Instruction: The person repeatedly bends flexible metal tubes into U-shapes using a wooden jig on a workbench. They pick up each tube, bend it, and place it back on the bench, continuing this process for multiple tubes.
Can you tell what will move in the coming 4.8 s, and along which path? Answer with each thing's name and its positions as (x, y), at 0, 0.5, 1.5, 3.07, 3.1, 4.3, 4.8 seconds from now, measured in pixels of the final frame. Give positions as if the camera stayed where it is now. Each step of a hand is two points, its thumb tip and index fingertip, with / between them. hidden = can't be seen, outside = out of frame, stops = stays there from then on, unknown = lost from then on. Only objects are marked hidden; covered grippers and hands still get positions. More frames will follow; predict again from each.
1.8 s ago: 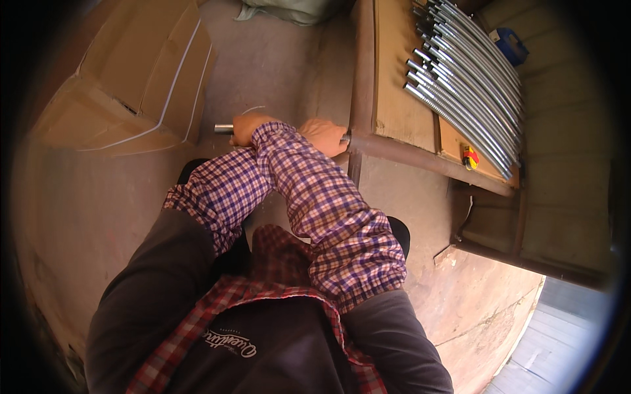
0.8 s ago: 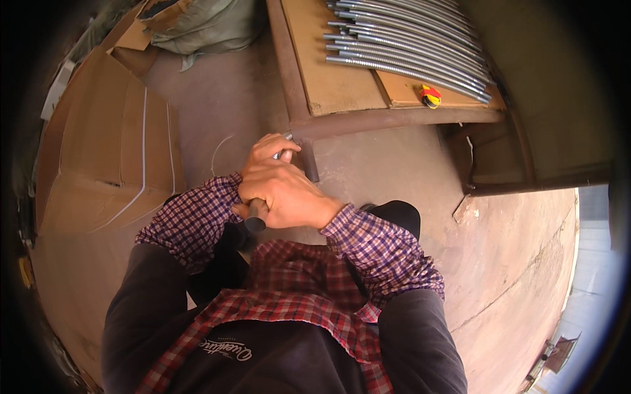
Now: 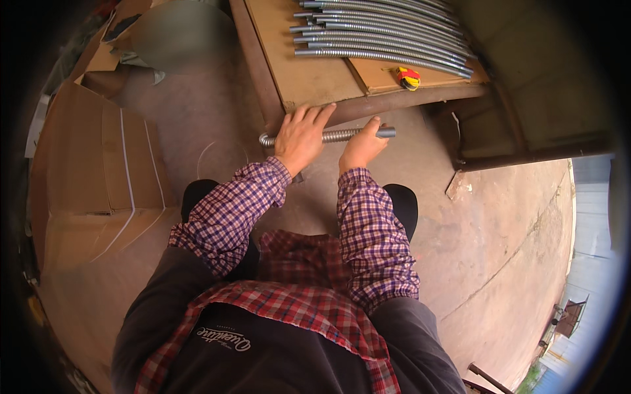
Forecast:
corrugated metal tube: (265, 140) (261, 141) (259, 145) (211, 45) (212, 45) (132, 18) hidden
left hand: (326, 138)/(330, 107) (335, 137)/(328, 96) (329, 134)/(323, 97) (245, 151)/(246, 166) (249, 150)/(249, 163) (145, 118)/(173, 121) (157, 101)/(177, 95)
right hand: (377, 118)/(381, 122) (369, 112)/(365, 115) (366, 108)/(362, 114) (274, 131)/(285, 138) (271, 133)/(282, 143) (302, 121)/(303, 118) (277, 124)/(278, 123)

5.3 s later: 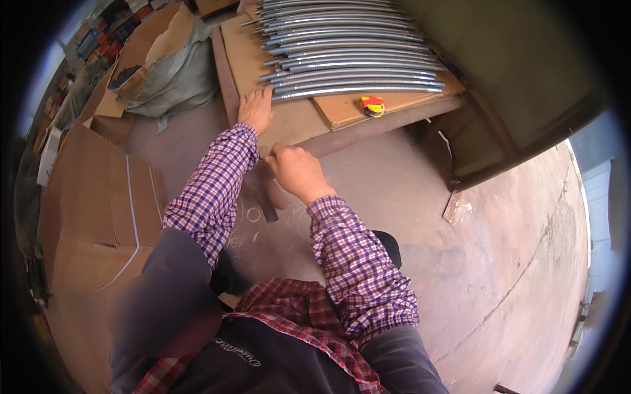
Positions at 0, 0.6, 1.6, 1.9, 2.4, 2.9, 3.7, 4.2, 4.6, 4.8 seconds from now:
corrugated metal tube: (357, 90) (308, 122) (262, 180) (258, 183) (255, 183) (171, 217) (256, 179) (262, 179) (255, 181) (250, 186)
left hand: (272, 110)/(270, 90) (209, 157)/(200, 152) (251, 187)/(245, 185) (250, 188)/(246, 185) (245, 187)/(242, 184) (165, 223)/(163, 219) (248, 188)/(245, 184) (255, 187)/(249, 184) stops
right hand: (269, 159)/(277, 158) (393, 107)/(379, 103) (327, 144)/(322, 152) (326, 144)/(320, 152) (323, 140)/(318, 151) (324, 116)/(321, 130) (284, 126)/(285, 140) (231, 150)/(241, 153) (167, 236)/(171, 224) (159, 240)/(167, 234)

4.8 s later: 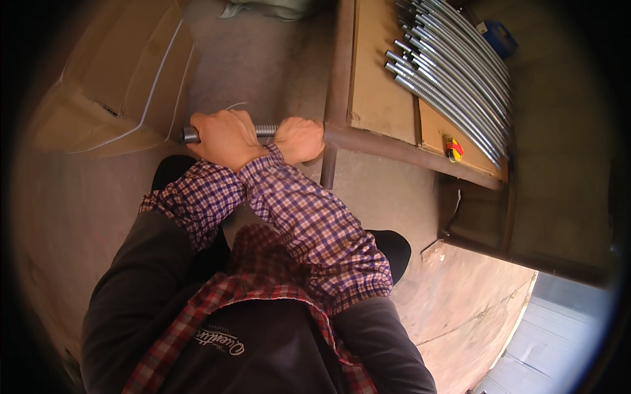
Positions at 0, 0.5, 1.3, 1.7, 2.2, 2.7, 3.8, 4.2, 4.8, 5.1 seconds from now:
corrugated metal tube: (315, 136) (319, 140) (314, 131) (309, 130) (304, 129) (313, 131) (355, 19) (363, 26) (366, 11) (373, 25)
left hand: (319, 140)/(309, 133) (314, 162)/(308, 150) (358, 156)/(377, 142) (365, 162)/(386, 131) (362, 158)/(381, 128) (327, 138)/(334, 126) (335, 119)/(325, 126) (327, 111)/(320, 108) (329, 96)/(329, 133) (329, 101)/(321, 120)
right hand: (190, 138)/(204, 135) (303, 189)/(320, 195) (412, 165)/(410, 167) (407, 156)/(395, 152) (401, 150)/(390, 148) (391, 151)/(378, 156) (358, 106)/(363, 122) (347, 111)/(334, 135) (348, 104)/(359, 110) (357, 101)/(349, 111)

